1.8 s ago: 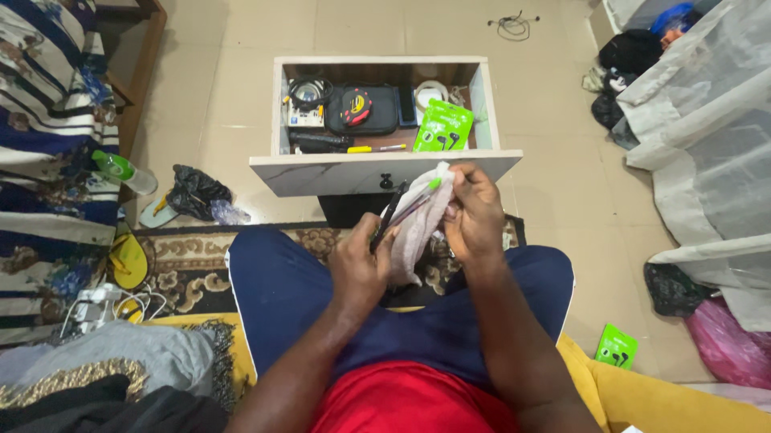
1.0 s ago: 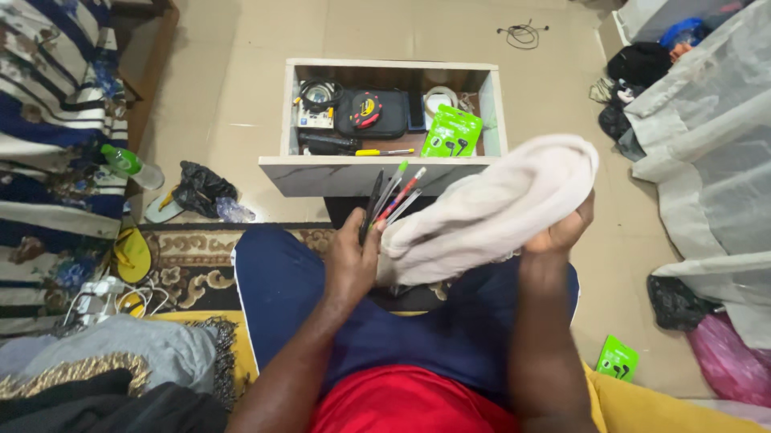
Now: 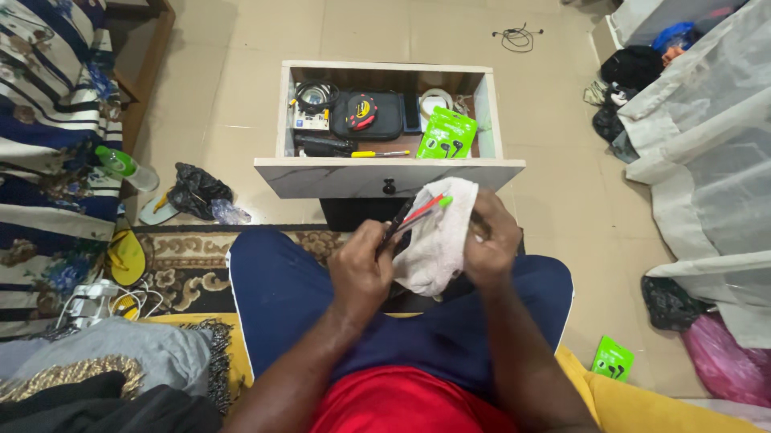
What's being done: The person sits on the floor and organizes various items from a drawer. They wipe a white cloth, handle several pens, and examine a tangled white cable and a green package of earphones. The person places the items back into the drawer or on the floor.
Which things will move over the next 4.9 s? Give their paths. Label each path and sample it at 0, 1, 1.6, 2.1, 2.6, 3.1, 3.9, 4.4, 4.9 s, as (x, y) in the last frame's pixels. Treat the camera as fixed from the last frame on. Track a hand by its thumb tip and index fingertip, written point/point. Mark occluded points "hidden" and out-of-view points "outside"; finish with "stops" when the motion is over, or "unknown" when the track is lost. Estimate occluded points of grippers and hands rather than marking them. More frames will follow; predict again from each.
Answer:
white cloth: (438, 238) (435, 223) (430, 253) (425, 259) (449, 248) (447, 240) (452, 231) (455, 246) (372, 270)
bunch of pens: (410, 219) (409, 212) (418, 198) (415, 212) (419, 213) (418, 217) (420, 215) (370, 106) (381, 171)
left hand: (391, 236)/(385, 236) (418, 236)/(418, 240) (405, 230)/(403, 212) (419, 244)/(413, 232) (417, 241)/(415, 236) (401, 225)/(410, 244) (413, 232)/(406, 244) (373, 132)/(367, 141) (372, 175)/(367, 173)
right hand: (461, 222)/(458, 195) (444, 193)/(429, 195) (436, 221)/(426, 208) (433, 215)/(434, 208) (497, 194)/(474, 182) (469, 200)/(456, 186) (483, 183)/(482, 180) (496, 214)/(473, 205) (405, 250)/(387, 263)

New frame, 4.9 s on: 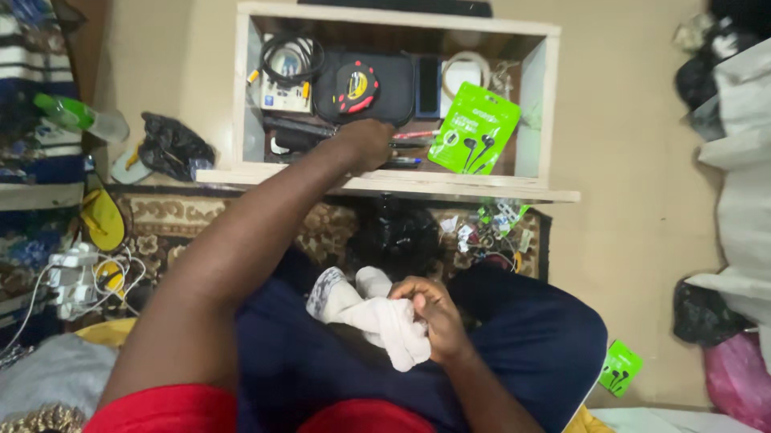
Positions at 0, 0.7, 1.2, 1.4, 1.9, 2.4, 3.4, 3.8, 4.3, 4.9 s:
white cloth: (376, 315) (390, 299) (409, 293) (381, 277) (286, 132) (252, 172) stops
bunch of pens: (404, 144) (403, 153) (402, 163) stops
black plastic bag: (395, 235) (395, 235) (395, 235) (395, 235) (395, 235) (395, 235) (385, 320) (392, 278) (394, 245) (387, 250)
grey spiral coil with tangled white cable: hidden hidden hidden hidden hidden hidden hidden hidden (514, 243) (545, 270)
left hand: (390, 154)/(383, 146) (386, 141)/(391, 132) (392, 346)/(409, 257) (383, 312)/(385, 244) (293, 98)/(184, 36) (421, 301)/(407, 290) (397, 260)/(394, 233) (382, 254)/(379, 234) (369, 246)/(364, 238) (360, 248)/(360, 236)
right hand: (422, 299)/(397, 301) (419, 286)/(396, 290) (462, 266)/(425, 254) (448, 274)/(431, 236) (385, 306)/(388, 295) (399, 277)/(404, 277) (498, 247)/(505, 244) (495, 238)/(501, 236) (515, 244)/(520, 242) (568, 260)/(559, 260)

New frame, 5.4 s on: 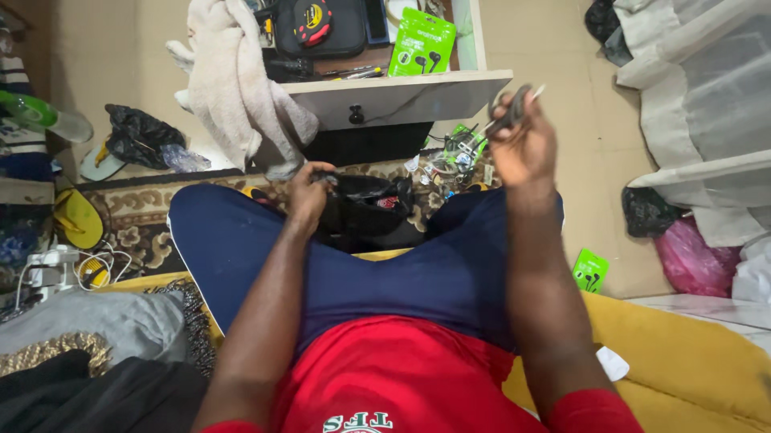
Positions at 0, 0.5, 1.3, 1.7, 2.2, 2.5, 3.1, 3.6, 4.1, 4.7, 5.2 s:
black plastic bag: (367, 207) (392, 189) (387, 212) (398, 204) (396, 214) (395, 215) (397, 211) (382, 211) (401, 209) (388, 204) (391, 208)
grey spiral coil with tangled white cable: (516, 111) (516, 11) (457, 103) (437, 114) (432, 147) (425, 167) (434, 155) (468, 165) (486, 184) (409, 168) (402, 163)
left hand: (330, 184)/(333, 170) (405, 198)/(354, 127) (343, 151)/(352, 160) (367, 152)/(372, 158) (374, 179)/(384, 169) (375, 166)/(378, 157) (376, 171)/(376, 157) (366, 169)/(371, 148) (378, 183)/(385, 138) (369, 178)/(372, 117) (360, 180)/(363, 115)
right hand: (535, 96)/(523, 96) outside (523, 92)/(469, 81) (525, 112)/(451, 89) (475, 119)/(435, 126) (427, 153)/(416, 144) (436, 134)/(431, 141) (500, 118)/(489, 146) (548, 138)/(525, 178) (402, 171)/(387, 159) (414, 165)/(413, 145)

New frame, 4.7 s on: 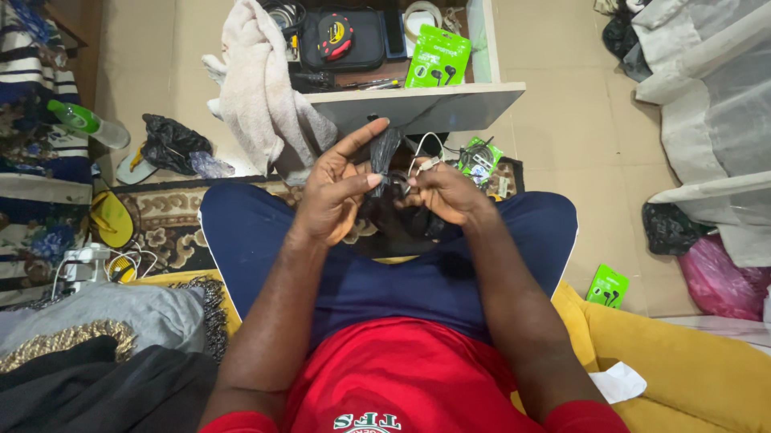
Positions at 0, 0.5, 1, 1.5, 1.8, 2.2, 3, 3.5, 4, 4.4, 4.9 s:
black plastic bag: (398, 207) (400, 210) (399, 210) (409, 191) (403, 186) (393, 184) (376, 177) (378, 206) (376, 193) (391, 198) (393, 234)
short white USB cable: hidden hidden hidden hidden hidden hidden hidden hidden hidden (436, 168) (411, 178)
red batteries in clear wrapper: hidden hidden hidden hidden hidden hidden hidden hidden hidden (452, 182) (415, 193)
left hand: (380, 181)/(384, 124) (371, 181)/(376, 122) (372, 185)/(379, 123) (383, 187)/(387, 127) (376, 178)/(377, 127) (363, 178)/(358, 141) (348, 195)/(343, 161) (348, 224)/(352, 189) (351, 223)/(357, 189) (370, 204)/(372, 172) (388, 210)/(385, 181)
right hand: (412, 177)/(398, 166) (424, 172)/(423, 153) (417, 184)/(424, 157) (378, 243)/(366, 231) (386, 237)/(383, 230) (392, 244)/(388, 220) (417, 217)/(423, 213) (427, 223)/(431, 210) (444, 211)/(444, 203) (454, 188)/(456, 179) (413, 196)/(421, 192)

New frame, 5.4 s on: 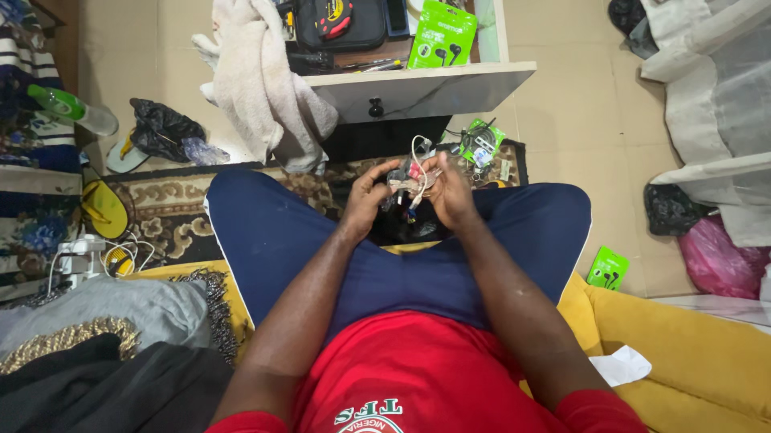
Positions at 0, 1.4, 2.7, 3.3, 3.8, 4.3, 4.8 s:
black plastic bag: (404, 221) (400, 221) (400, 215) (402, 206) (404, 201) (397, 191) (395, 216)
short white USB cable: (419, 166) (365, 174) (356, 170) (359, 165) (363, 163) (351, 159) (362, 164)
red batteries in clear wrapper: (416, 172) (384, 177) (375, 181) (378, 180) (385, 182) (376, 178) (386, 173)
brass padlock with keys: (406, 186) (398, 201) (438, 170) (434, 165) outside (446, 1) (446, 1)
left hand: (393, 190)/(398, 165) (371, 166)/(389, 162) (359, 162)/(378, 163) (363, 162)/(380, 164) (370, 164)/(385, 166) (362, 162)/(377, 164) (369, 159)/(383, 156)
right hand: (447, 154)/(425, 167) (408, 179)/(413, 172) (448, 160)/(442, 155) (446, 150)/(440, 159) outside outside (406, 183)/(410, 159)

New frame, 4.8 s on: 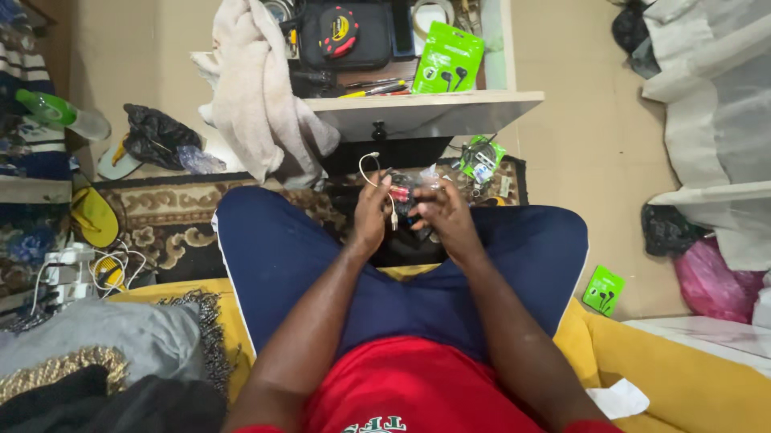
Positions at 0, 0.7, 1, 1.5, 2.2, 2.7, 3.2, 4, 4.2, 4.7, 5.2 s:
black plastic bag: (407, 238) (413, 243) (411, 243) (404, 249) (409, 226) (407, 219) (408, 226) (416, 234) (407, 240) (421, 240) (404, 237)
short white USB cable: (376, 183) (381, 197) (387, 202) (375, 194) (369, 196) (376, 191) (378, 192) (401, 176) (398, 190) (443, 183) (480, 184)
red batteries in clear wrapper: (400, 194) (404, 208) (408, 211) (399, 209) (452, 99) (409, 70) (400, 75) (391, 74) stops
left hand: (383, 178)/(397, 176) (388, 184)/(402, 186) (393, 188)/(409, 185) (389, 187)/(396, 185) (381, 188)/(384, 193) (390, 188)/(395, 189) (392, 190)/(400, 188) (416, 194)/(417, 198) (414, 193)/(420, 194) (409, 185)/(419, 201) (380, 208)/(379, 208)
right hand: (421, 207)/(426, 181) (428, 199)/(424, 196) (429, 190)/(421, 186) (393, 221)/(405, 201) (464, 93)/(464, 80) (416, 74)/(420, 66) (415, 75)/(411, 65) (415, 160)/(390, 162) (426, 170)/(402, 170) (463, 159)/(458, 157) (500, 171)/(493, 164)

